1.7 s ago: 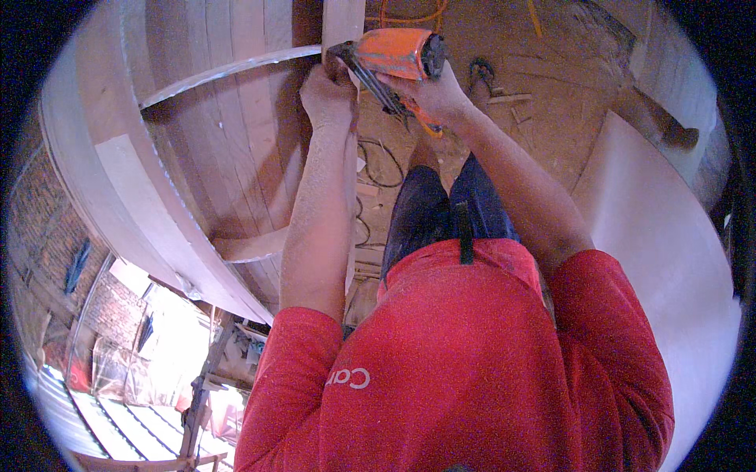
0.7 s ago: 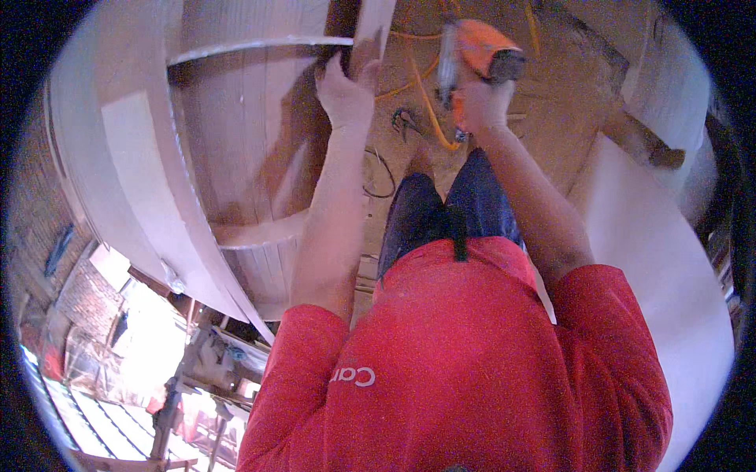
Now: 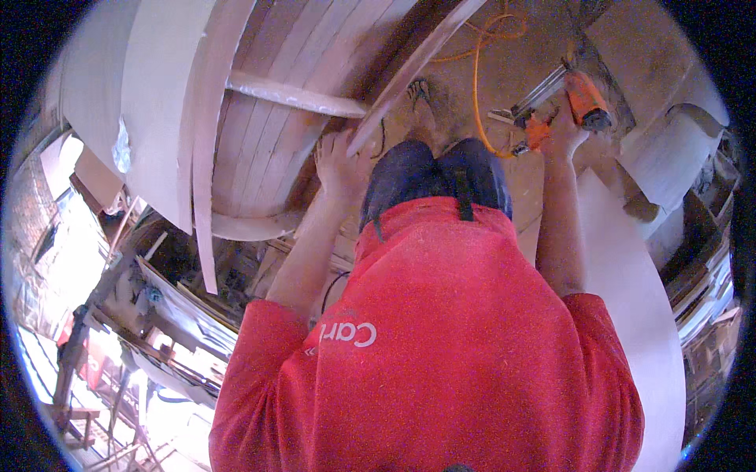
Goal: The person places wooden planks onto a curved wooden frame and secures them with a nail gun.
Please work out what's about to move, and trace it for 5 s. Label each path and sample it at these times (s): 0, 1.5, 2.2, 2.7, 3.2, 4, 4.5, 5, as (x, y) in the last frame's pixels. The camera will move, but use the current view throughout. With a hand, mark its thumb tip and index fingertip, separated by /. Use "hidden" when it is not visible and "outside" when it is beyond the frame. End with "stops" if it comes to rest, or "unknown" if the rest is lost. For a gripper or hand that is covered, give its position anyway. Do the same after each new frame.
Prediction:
orange pneumatic nail gun: (579, 99) (435, 152) (408, 140) (409, 139) (400, 136) (405, 140) (411, 143) (478, 202)
long thin wooden plank: (413, 64) (388, 79) (385, 80) (385, 80) (385, 76) (386, 82) (383, 88) (342, 164)
left hand: (368, 145)/(353, 139) (367, 124)/(358, 116) (362, 122)/(349, 119) (363, 122)/(351, 118) (361, 121)/(350, 116) (362, 124)/(353, 120) (366, 125)/(360, 116) (323, 204)/(315, 199)
right hand: (560, 93)/(566, 97) (422, 163)/(430, 149) (392, 151)/(397, 138) (390, 152)/(398, 137) (383, 152)/(391, 134) (386, 154)/(395, 137) (394, 155)/(403, 138) (456, 203)/(470, 194)

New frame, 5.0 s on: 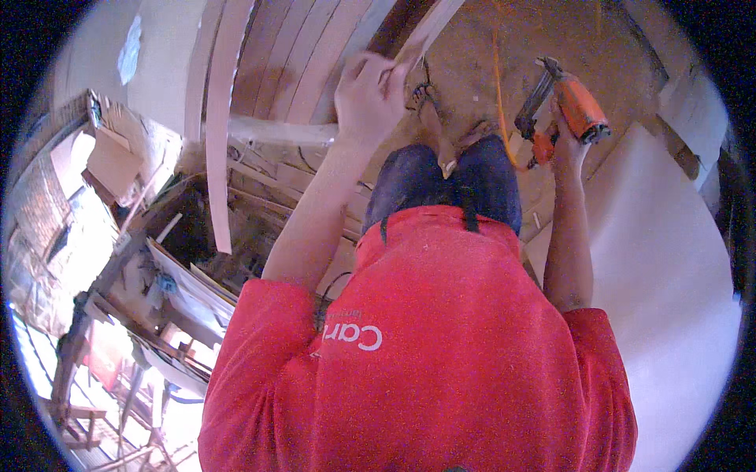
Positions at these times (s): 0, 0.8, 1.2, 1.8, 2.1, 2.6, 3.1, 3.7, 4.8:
orange pneumatic nail gun: (574, 109) (526, 140) (499, 155) (392, 161) (389, 159) (385, 157) (379, 165) (381, 164) (387, 160)
long thin wooden plank: (437, 17) (394, 69) (392, 72) (377, 86) (377, 91) (373, 94) (371, 96) (371, 99) (377, 89)
left hand: (406, 74)/(394, 67) (353, 154)/(339, 148) (354, 146)/(342, 145) (351, 147)/(342, 144) (355, 148)/(346, 143) (352, 147)/(346, 144) stops
right hand: (551, 109)/(562, 102) (511, 150)/(518, 135) (480, 166)/(483, 149) (388, 180)/(394, 165) (385, 178)/(392, 165) (386, 178)/(389, 166) (378, 195)/(391, 166) (383, 186)/(390, 173) (386, 183)/(392, 166)

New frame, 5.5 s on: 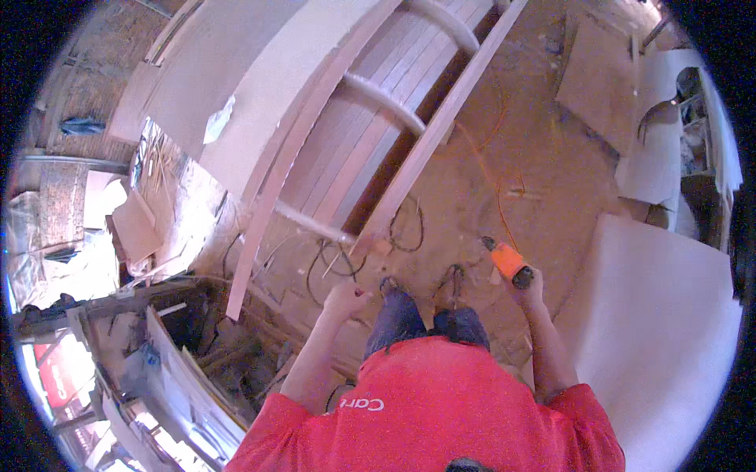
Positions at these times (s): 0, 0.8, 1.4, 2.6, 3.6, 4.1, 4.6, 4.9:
orange pneumatic nail gun: (508, 262) (639, 183) (650, 125) (622, 80) (640, 71) (648, 79) stops
long thin wooden plank: (331, 77) (374, 19) (396, 2) (397, 6) (480, 7) (485, 10) (488, 12) (491, 16)
left hand: (367, 296)/(356, 292) (360, 19)/(356, 24) (384, 14)/(375, 17) (379, 27)/(373, 22) (474, 20)/(467, 22) (483, 18)/(474, 19) (484, 20)/(474, 22) (489, 22)/(477, 26)
right hand: (507, 269)/(506, 258) (635, 178)/(639, 179) (642, 123)/(645, 126) (613, 77)/(619, 81) (634, 70)/(637, 74) (641, 75)/(645, 79) stops

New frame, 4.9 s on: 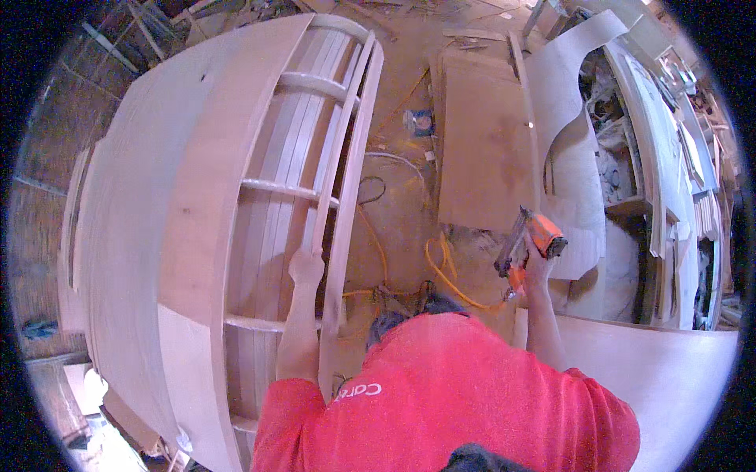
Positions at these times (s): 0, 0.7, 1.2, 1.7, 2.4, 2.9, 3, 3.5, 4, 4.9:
orange pneumatic nail gun: (540, 234) (536, 233) (523, 205) (478, 126) (459, 62) (437, 54) (431, 51) (383, 43) stops
long thin wooden plank: (321, 218) (331, 223) (332, 225) (335, 213) (344, 122) (367, 86) (367, 90) (369, 85) stops
left hand: (320, 247)/(310, 255) (331, 252)/(322, 257) (335, 255)/(322, 250) (337, 229)/(319, 232) (337, 79)/(329, 79) (371, 57)/(358, 57) (371, 60)/(358, 60) (372, 65)/(366, 68) (372, 64)/(365, 66) (374, 56)/(367, 62)
right hand: (530, 236)/(536, 236) (524, 233)/(528, 233) (515, 206)/(519, 209) (470, 131)/(474, 131) (452, 69)/(456, 72) (439, 60)/(442, 59) (427, 60)/(428, 59) (381, 52)/(379, 53) stops

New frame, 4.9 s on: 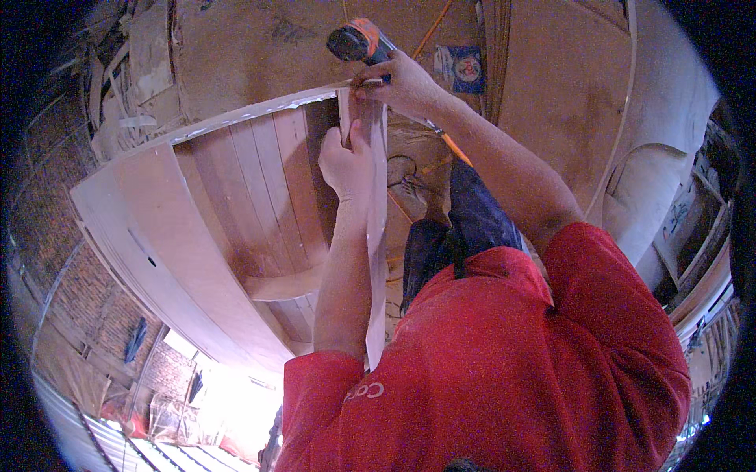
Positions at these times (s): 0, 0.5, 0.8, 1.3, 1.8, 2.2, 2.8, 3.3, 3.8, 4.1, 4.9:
orange pneumatic nail gun: (361, 44) (418, 47) (473, 56) (424, 75) (416, 74) (412, 95) (411, 105) (412, 103) (429, 102) (422, 101) (420, 103)
long thin wooden plank: (373, 242) (371, 242) (371, 240) (375, 246) (376, 250) (376, 252) (376, 254) (377, 256) (372, 256) stops
right hand: (364, 94)/(360, 83) (425, 88)/(432, 61) (458, 77)/(480, 53) (419, 105)/(414, 87) (413, 107)/(401, 89) (413, 131)/(401, 99) (409, 142)/(400, 116) (408, 138)/(401, 112) (427, 131)/(419, 106) (417, 136)/(411, 105) (416, 137)/(407, 110)

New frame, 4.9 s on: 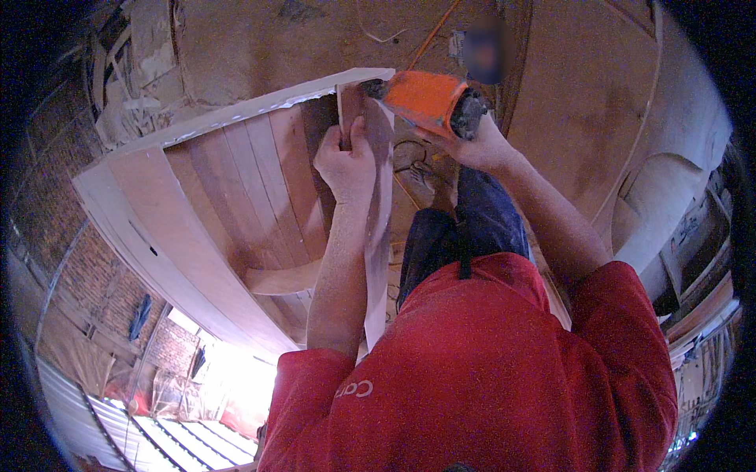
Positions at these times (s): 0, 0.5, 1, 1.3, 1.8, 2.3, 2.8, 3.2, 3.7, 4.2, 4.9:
orange pneumatic nail gun: (428, 100) (425, 100) (423, 96) (509, 92) (574, 245) (532, 251) (540, 234) (501, 250) (406, 258) (399, 256) (398, 258)
long thin wooden plank: (373, 248) (378, 250) (379, 242) (388, 184) (388, 184) (382, 188) (367, 220) (366, 231) (364, 244) (362, 248) (368, 251)
left hand: (360, 119)/(351, 143) (358, 122)/(354, 136) (358, 123)/(349, 132) (338, 198)/(321, 197) (344, 300)/(335, 294) (370, 252)/(353, 244) (365, 241)/(355, 243) (366, 240)/(357, 239) (366, 239)/(355, 237) (362, 237)/(352, 236) (360, 242)/(355, 243)
right hand: (421, 137)/(413, 107) (419, 138)/(411, 106) (420, 131)/(413, 97) (503, 117)/(508, 97) (553, 247)/(566, 237) (521, 264)/(534, 257) (524, 251)/(535, 239) (487, 263)/(495, 249) (400, 272)/(398, 257) (392, 271)/(389, 255) (392, 272)/(391, 253)

